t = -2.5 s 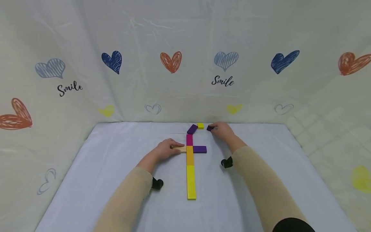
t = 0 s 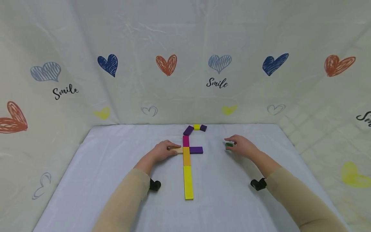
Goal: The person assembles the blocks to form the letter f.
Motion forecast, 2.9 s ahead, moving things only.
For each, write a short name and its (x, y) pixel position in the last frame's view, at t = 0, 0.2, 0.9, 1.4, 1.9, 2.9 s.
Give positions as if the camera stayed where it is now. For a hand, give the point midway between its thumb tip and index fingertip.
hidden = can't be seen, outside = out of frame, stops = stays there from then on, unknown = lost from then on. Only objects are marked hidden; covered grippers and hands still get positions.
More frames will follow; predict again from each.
small green block: (229, 146) (229, 147) (229, 147) (222, 141) (214, 135) (208, 134)
right hand: (231, 145) (232, 147) (234, 147) (228, 140) (219, 135) (214, 135)

